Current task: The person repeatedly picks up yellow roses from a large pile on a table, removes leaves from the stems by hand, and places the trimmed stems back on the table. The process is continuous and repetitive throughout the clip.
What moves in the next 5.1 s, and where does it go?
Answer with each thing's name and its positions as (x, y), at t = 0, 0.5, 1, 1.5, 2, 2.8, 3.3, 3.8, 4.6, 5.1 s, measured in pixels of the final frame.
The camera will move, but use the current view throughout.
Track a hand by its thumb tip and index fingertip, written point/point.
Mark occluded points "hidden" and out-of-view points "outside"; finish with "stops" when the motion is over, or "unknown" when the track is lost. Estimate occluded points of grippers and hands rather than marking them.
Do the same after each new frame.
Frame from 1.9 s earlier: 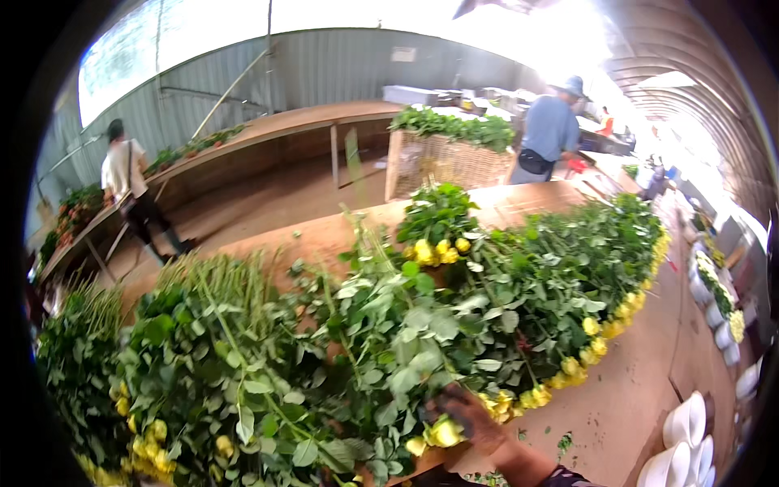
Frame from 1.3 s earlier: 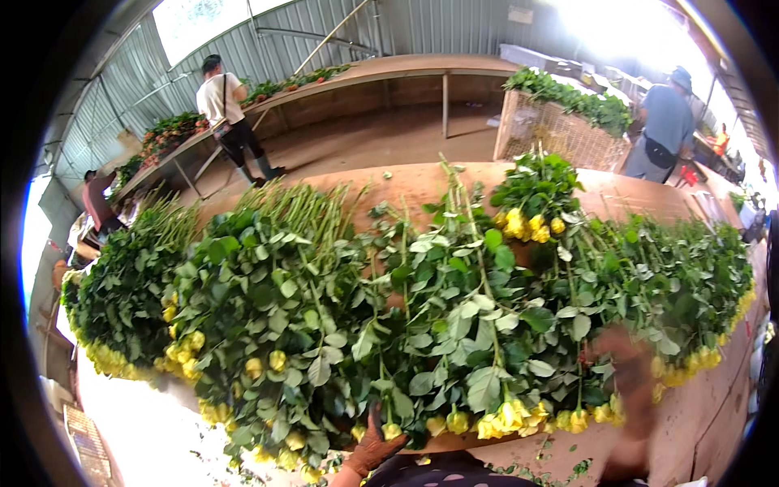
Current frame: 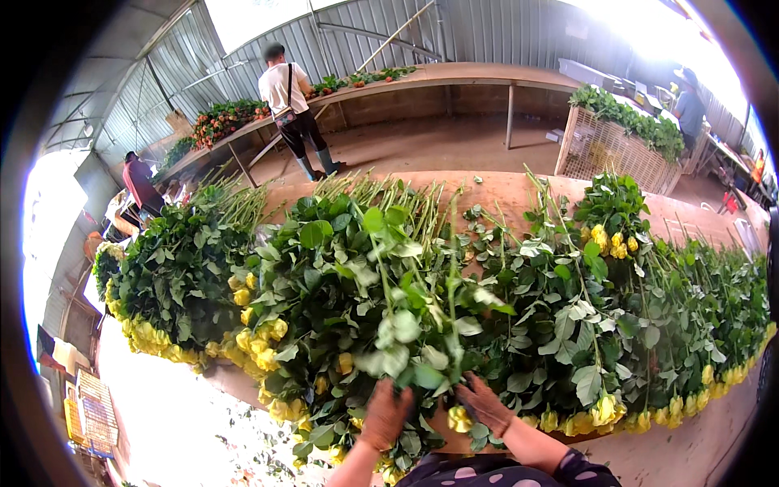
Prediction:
small bunch of yellow roses: (454, 341) (506, 358) (635, 201) (623, 215) stops
long-stemmed yellow rose: hidden (383, 311) (382, 301) (446, 318) (533, 330) (523, 317) hidden hidden hidden hidden
bunch of yellow roses: hidden hidden hidden hidden hidden (399, 307) (493, 311) (477, 344) (533, 317) (474, 346)
left hand: (405, 392)/(399, 379) (371, 376)/(356, 360) (357, 371)/(346, 358) (441, 349)/(453, 325) (406, 403)/(378, 369) (364, 380)/(353, 347) (400, 346)/(409, 343) (439, 369)/(435, 352) (389, 369)/(379, 352) (412, 362)/(426, 353)
right hand: (455, 393)/(452, 381) (547, 439)/(538, 401) (640, 211)/(643, 207) (513, 366)/(505, 352) (531, 375)/(542, 354) (396, 379)/(412, 347) (508, 340)/(496, 332) (488, 375)/(482, 359) (558, 363)/(534, 351) (477, 370)/(469, 356)

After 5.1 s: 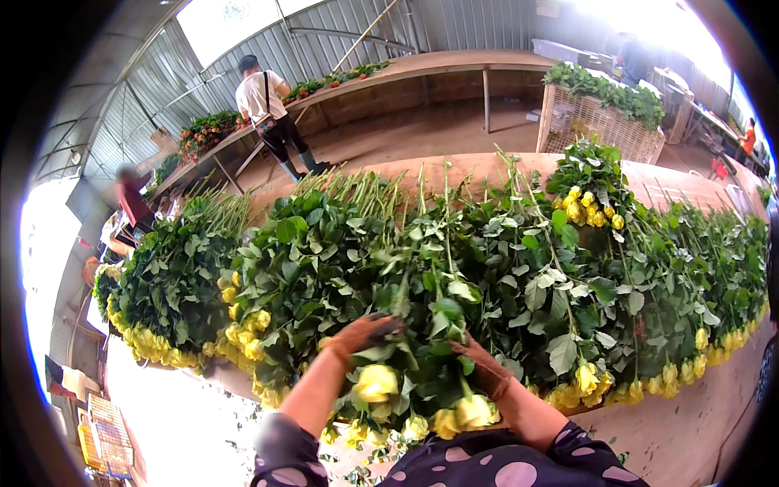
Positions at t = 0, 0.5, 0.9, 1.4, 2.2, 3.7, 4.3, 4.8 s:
bunch of yellow roses: (444, 323) (488, 285) (477, 304) (504, 267) (540, 279) stops
long-stemmed yellow rose: hidden (357, 337) (373, 321) (393, 313) (462, 324) (648, 272) (670, 290) (670, 290)
long-stemmed yellow rose: hidden hidden hidden hidden (425, 311) (399, 294) (737, 281) (746, 295)
left hand: (384, 341)/(397, 332) (359, 348)/(356, 339) (363, 352)/(369, 346) (394, 357)/(395, 345) (444, 349)/(434, 340) (387, 357)/(392, 356) (416, 369)/(397, 361) (374, 375)/(372, 363)
right hand: (446, 345)/(439, 332) (514, 339)/(497, 327) (487, 339)/(472, 331) (553, 324)/(533, 304) (470, 343)/(464, 340) (666, 297)/(674, 275) (748, 312)/(754, 301) (753, 342)/(763, 325)

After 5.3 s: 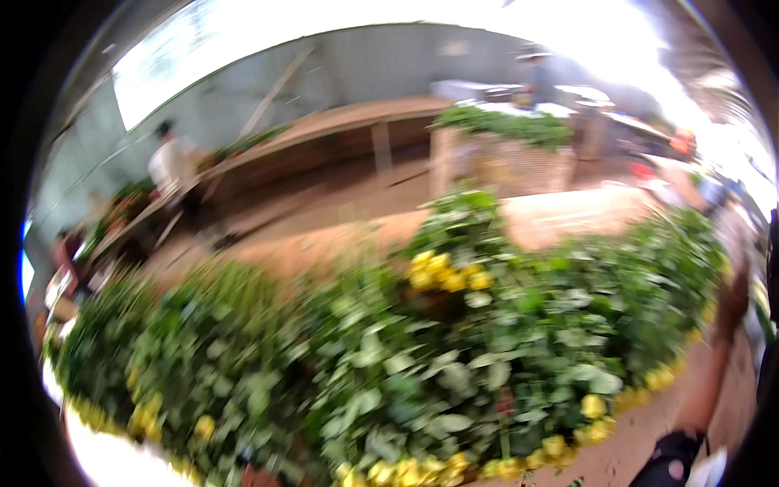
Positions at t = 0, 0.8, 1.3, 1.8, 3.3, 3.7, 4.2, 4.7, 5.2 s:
bunch of yellow roses: hidden (290, 414) (292, 408) (269, 384) (277, 407) (283, 427) (329, 394) (342, 390) (342, 390)
bunch of yellow roses: hidden hidden hidden hidden hidden hidden (224, 401) (220, 427) (237, 428)
left hand: (267, 465)/(260, 457) (274, 471)/(256, 457) (203, 450)/(213, 448) (266, 473)/(249, 460) (269, 469)/(259, 459) (275, 458)/(278, 444) (239, 452)/(232, 435) (212, 448)/(217, 439) (222, 440)/(234, 426)
right hand: (708, 282)/(715, 270) (300, 447)/(302, 434) (303, 453)/(303, 445) (296, 414)/(279, 407) (324, 431)/(304, 430) (290, 474)/(280, 467) (376, 442)/(371, 422) (392, 427)/(389, 408) (268, 472)/(266, 462)

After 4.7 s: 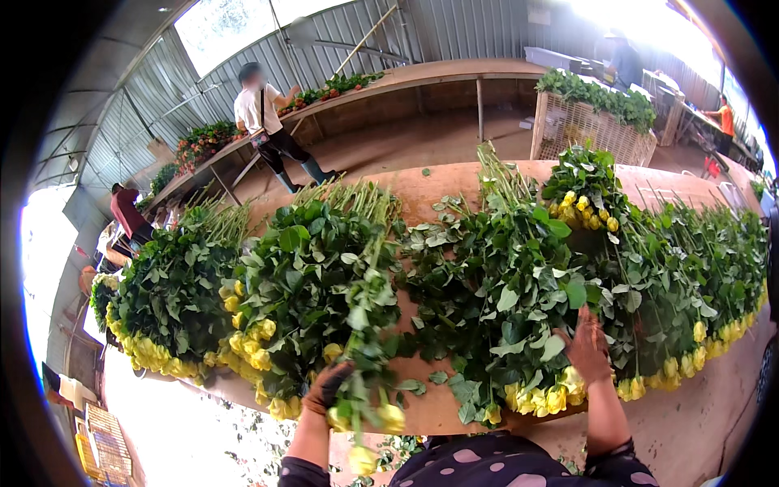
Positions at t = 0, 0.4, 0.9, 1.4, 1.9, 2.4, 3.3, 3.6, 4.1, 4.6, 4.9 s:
bunch of yellow roses: (365, 341) (406, 336) (414, 322) (502, 292) (451, 312) (448, 302) (521, 279) (531, 277) (524, 293) stops
long-stemmed yellow rose: hidden hidden hidden hidden (319, 313) (352, 336) hidden hidden hidden hidden hidden
small bunch of yellow roses: hidden hidden hidden hidden hidden hidden (388, 342) (328, 338) (433, 343) (421, 318) (407, 324)
left hand: (345, 368)/(348, 358) (386, 350)/(394, 336) (411, 378)/(410, 364) (412, 364)/(390, 347) (330, 353)/(313, 337) (367, 298)/(374, 305) (396, 351)/(379, 345) (344, 343)/(365, 337) (370, 325)/(352, 309) (318, 324)/(322, 315) (344, 340)/(353, 341)
right hand: (565, 333)/(566, 313) (415, 393)/(410, 382) (424, 382)/(417, 357) (540, 340)/(497, 346) (470, 349)/(452, 350) (455, 343)/(440, 340) (565, 320)/(547, 318) (552, 338)/(536, 329) (471, 390)/(461, 368) (438, 371)/(438, 354) (418, 375)/(413, 354)

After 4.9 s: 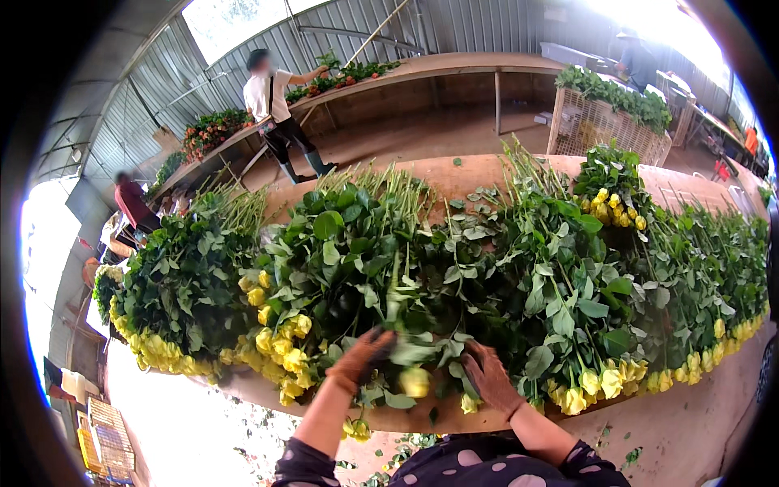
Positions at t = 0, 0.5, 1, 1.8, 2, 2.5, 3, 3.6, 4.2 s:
small bunch of yellow roses: (460, 317) (448, 307) (532, 308) (573, 283) (573, 283) (573, 283) (573, 283) hidden hidden
long-stemmed yellow rose: hidden (367, 318) (378, 317) (469, 313) (518, 315) (556, 289) stops
long-stemmed yellow rose: hidden hidden hidden hidden (439, 302) (433, 320) (434, 324) (464, 321) (461, 297)
left hand: (393, 335)/(399, 335) (363, 334)/(365, 321) (383, 326)/(365, 312) (457, 355)/(458, 335) (454, 328)/(438, 318) (436, 339)/(449, 331) (413, 382)/(417, 364) (436, 370)/(446, 349) (427, 402)/(429, 388)
right hand: (469, 370)/(465, 349) (462, 365)/(454, 362) (563, 357)/(546, 332) (487, 369)/(483, 351) (525, 350)/(518, 326) (523, 330)/(519, 309) (449, 371)/(458, 361) (453, 380)/(459, 361) (472, 318)/(461, 321)

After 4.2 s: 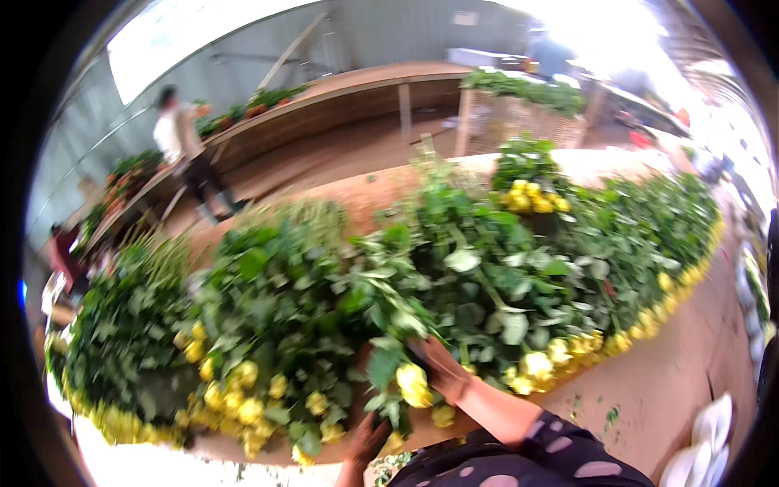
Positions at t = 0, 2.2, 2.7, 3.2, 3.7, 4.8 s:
long-stemmed yellow rose: (383, 390) (442, 320) (668, 218) hidden hidden hidden
small bunch of yellow roses: hidden hidden hidden (300, 363) (363, 328) (393, 344)
left hand: (388, 425)/(386, 411) (399, 392)/(383, 372) (324, 418)/(302, 409) (275, 418)/(280, 411) (347, 436)/(318, 411) (343, 431)/(324, 405)
right hand: (408, 335)/(398, 340) (460, 381)/(454, 364) (685, 260)/(691, 239) (447, 383)/(431, 359) (392, 356)/(383, 349) (414, 394)/(409, 384)

